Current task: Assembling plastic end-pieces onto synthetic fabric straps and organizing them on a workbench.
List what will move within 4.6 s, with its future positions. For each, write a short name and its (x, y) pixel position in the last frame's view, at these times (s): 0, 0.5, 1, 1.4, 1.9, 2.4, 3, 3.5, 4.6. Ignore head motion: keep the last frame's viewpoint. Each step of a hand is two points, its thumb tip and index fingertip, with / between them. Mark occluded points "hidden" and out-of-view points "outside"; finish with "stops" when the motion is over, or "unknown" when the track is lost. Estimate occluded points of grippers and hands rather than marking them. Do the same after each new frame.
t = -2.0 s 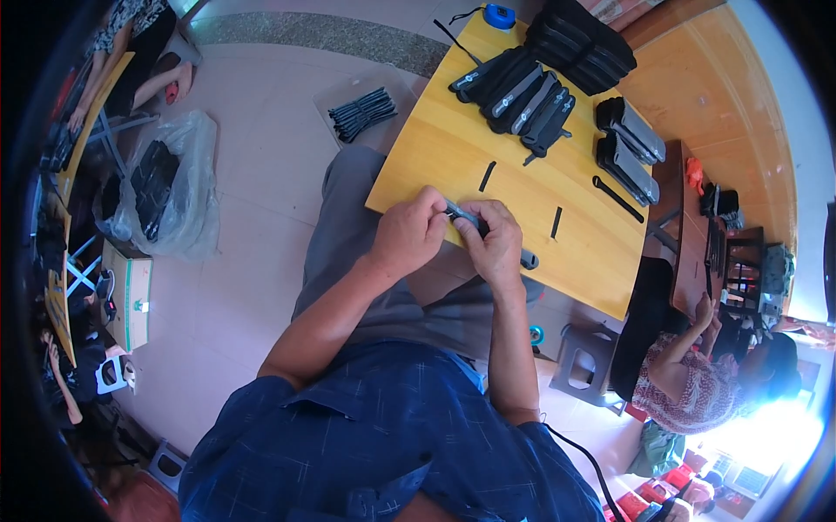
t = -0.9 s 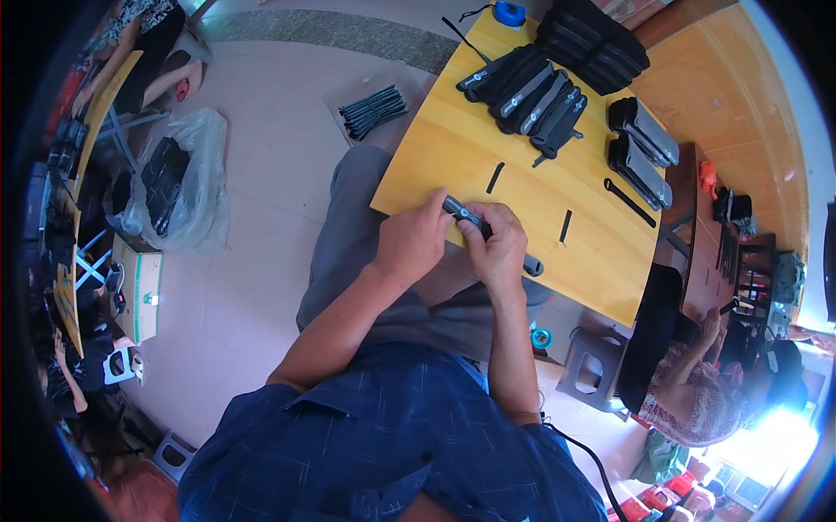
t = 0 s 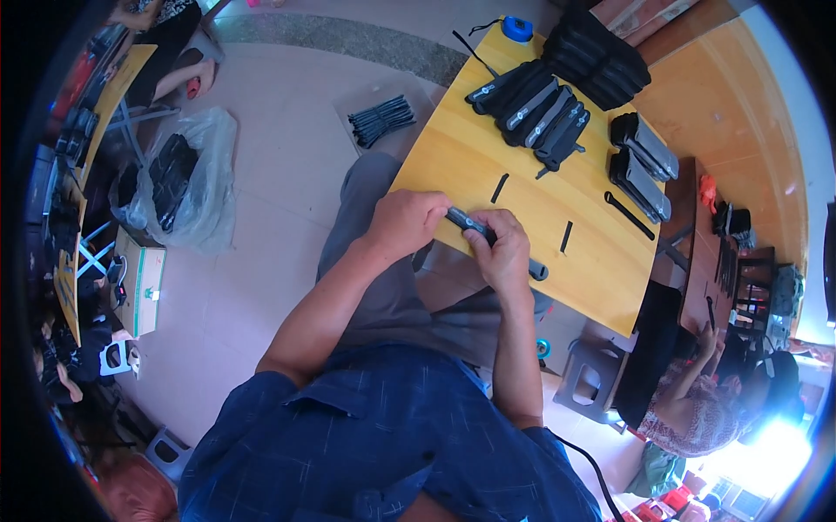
grey strap with white logo: (487, 232) (492, 238) (496, 237) (498, 235) (497, 239) (485, 244) (483, 300) (470, 326) (510, 249)
left hand: (443, 207)/(444, 207) (441, 205)/(438, 211) (442, 210)/(437, 213) (448, 216)/(440, 216) (461, 223)/(444, 225) (484, 243)/(471, 239) (480, 256)/(460, 258) (487, 278)/(462, 284) (439, 212)/(439, 237)
right hand: (470, 233)/(475, 221) (454, 223)/(459, 212) (461, 213)/(464, 215) (463, 209)/(466, 211) (479, 220)/(484, 223) (495, 238)/(495, 242) (482, 268)/(493, 269) (476, 278)/(486, 297) (662, 284)/(651, 294)

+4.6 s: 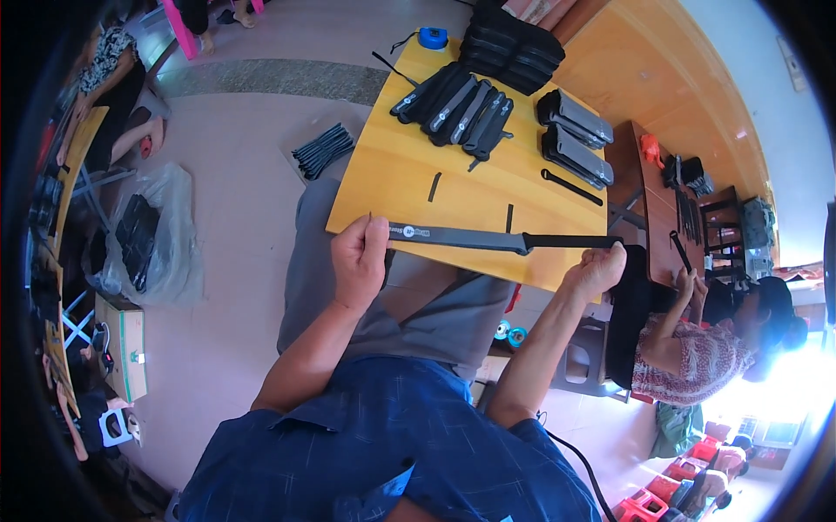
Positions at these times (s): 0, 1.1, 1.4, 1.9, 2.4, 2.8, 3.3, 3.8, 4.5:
grey strap with white logo: (453, 238) (365, 222) (372, 227) (399, 242) (424, 234) stops
black strap with loop end: (570, 241) (563, 216) (564, 225) (570, 211) stops
left hand: (380, 216)/(386, 240) (278, 202)/(292, 230) (287, 202)/(300, 230) (329, 209)/(338, 231) (389, 202)/(386, 224) (374, 220)/(371, 223) (397, 234)/(395, 223) stops
right hand: (619, 242)/(610, 253) (595, 227)/(596, 236) (593, 230)/(599, 237) (560, 211)/(575, 211) (415, 245)/(422, 226) (412, 238)/(416, 225) stops

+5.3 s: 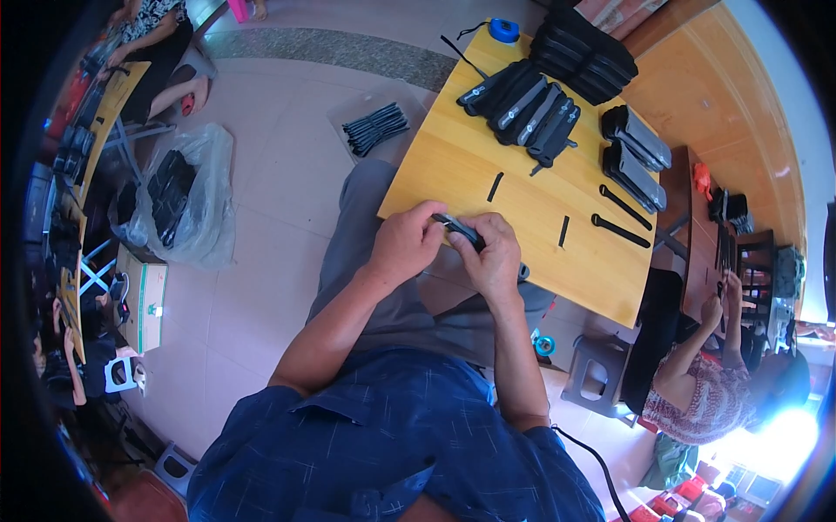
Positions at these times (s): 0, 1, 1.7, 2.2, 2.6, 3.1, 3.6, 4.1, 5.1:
left hand: (437, 224)/(442, 211) (425, 223)/(425, 201) (424, 222)/(426, 203) (422, 222)/(425, 207) (420, 220)/(424, 207) (418, 219)/(422, 211) (416, 212)/(422, 209) (420, 209)/(422, 210) (421, 209)/(417, 216)
right hand: (457, 237)/(464, 225) (453, 233)/(458, 222) (454, 235)/(459, 223) (456, 235)/(460, 225) (453, 233)/(456, 222) (440, 225)/(441, 216) (440, 226)/(441, 212) (438, 227)/(441, 216) (434, 223)/(440, 218)

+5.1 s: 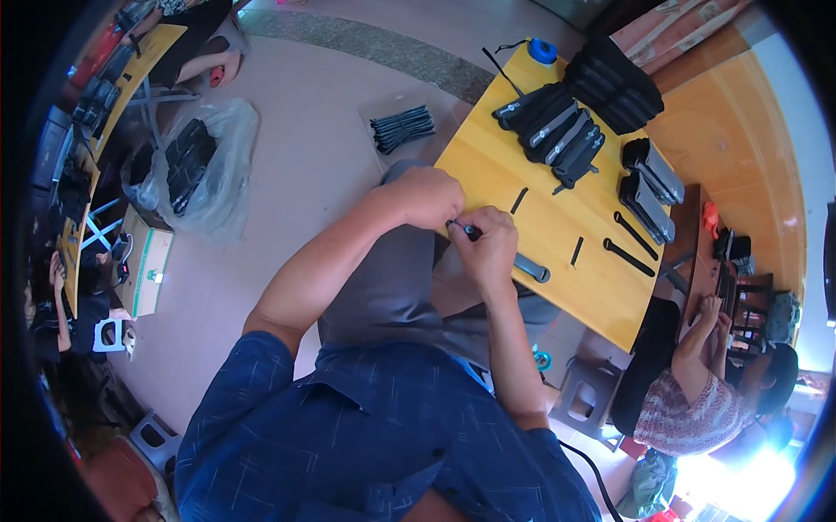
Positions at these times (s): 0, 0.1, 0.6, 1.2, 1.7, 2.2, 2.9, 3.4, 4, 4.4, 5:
grey strap with white logo: (494, 247) (492, 246) (493, 251) (470, 284) (443, 289) (472, 306) (506, 243) (420, 203) (427, 228) (456, 249) (483, 245)
black strap with loop end: hidden hidden hidden hidden hidden (487, 255) (578, 260) (603, 291) (609, 293) (620, 278) (622, 278)
left hand: (445, 212)/(440, 218) (443, 214)/(440, 218) (441, 220)/(428, 223) (469, 249)/(449, 255) (463, 260)/(444, 260) (482, 241)/(464, 263) (448, 205)/(438, 232) (343, 156)/(346, 190) (362, 174)/(361, 205) (408, 190)/(407, 213) (459, 203)/(450, 230)
right hand: (456, 227)/(463, 223) (455, 226)/(460, 224) (461, 222)/(467, 226) (473, 249)/(471, 251) (464, 260)/(472, 275) (496, 251)/(492, 274) (614, 273)/(603, 281) (639, 302)/(630, 307) (612, 299)/(628, 297) (607, 272)/(622, 273) (477, 252)/(487, 232)

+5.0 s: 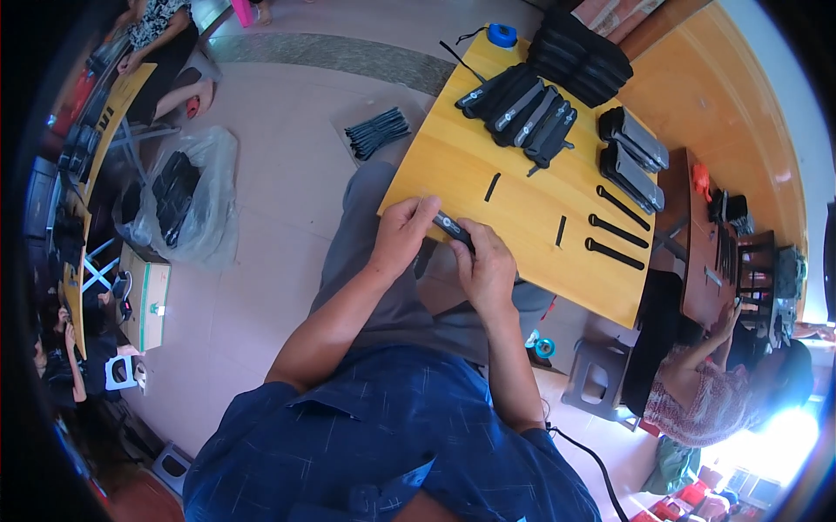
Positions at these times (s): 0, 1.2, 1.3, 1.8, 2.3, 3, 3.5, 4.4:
left hand: (431, 198)/(426, 226) (420, 223)/(416, 223) (423, 225)/(417, 224) (425, 226)/(420, 227) (423, 226)/(418, 227) (423, 226)/(418, 226) (422, 223)/(418, 218) (417, 219)/(421, 215)
right hand: (455, 244)/(463, 223) (435, 233)/(440, 221) stops

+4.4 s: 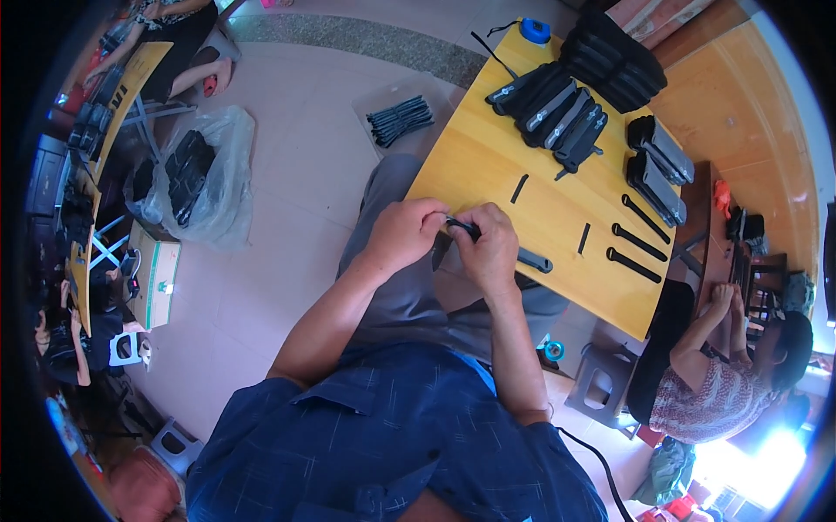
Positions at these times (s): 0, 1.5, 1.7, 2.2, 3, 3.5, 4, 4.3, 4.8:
grey strap with white logo: (494, 243) (493, 243) (493, 240) (497, 238) (486, 243) (449, 260) (465, 258) (459, 271) (466, 259)
left hand: (440, 216)/(444, 212) (436, 215)/(441, 216) (437, 215)/(441, 217) (438, 217)/(441, 217) (448, 239)/(427, 241) (457, 248)/(446, 248) (466, 253)/(453, 255) (464, 252)/(449, 257) (467, 252)/(445, 262)
right hand: (456, 228)/(463, 222) (454, 230)/(461, 227) (454, 230)/(461, 226) (451, 227)/(456, 225) (453, 228)/(458, 225) (464, 249)/(466, 250) (464, 264)/(477, 260) (462, 264)/(476, 262) (485, 253)/(481, 266)

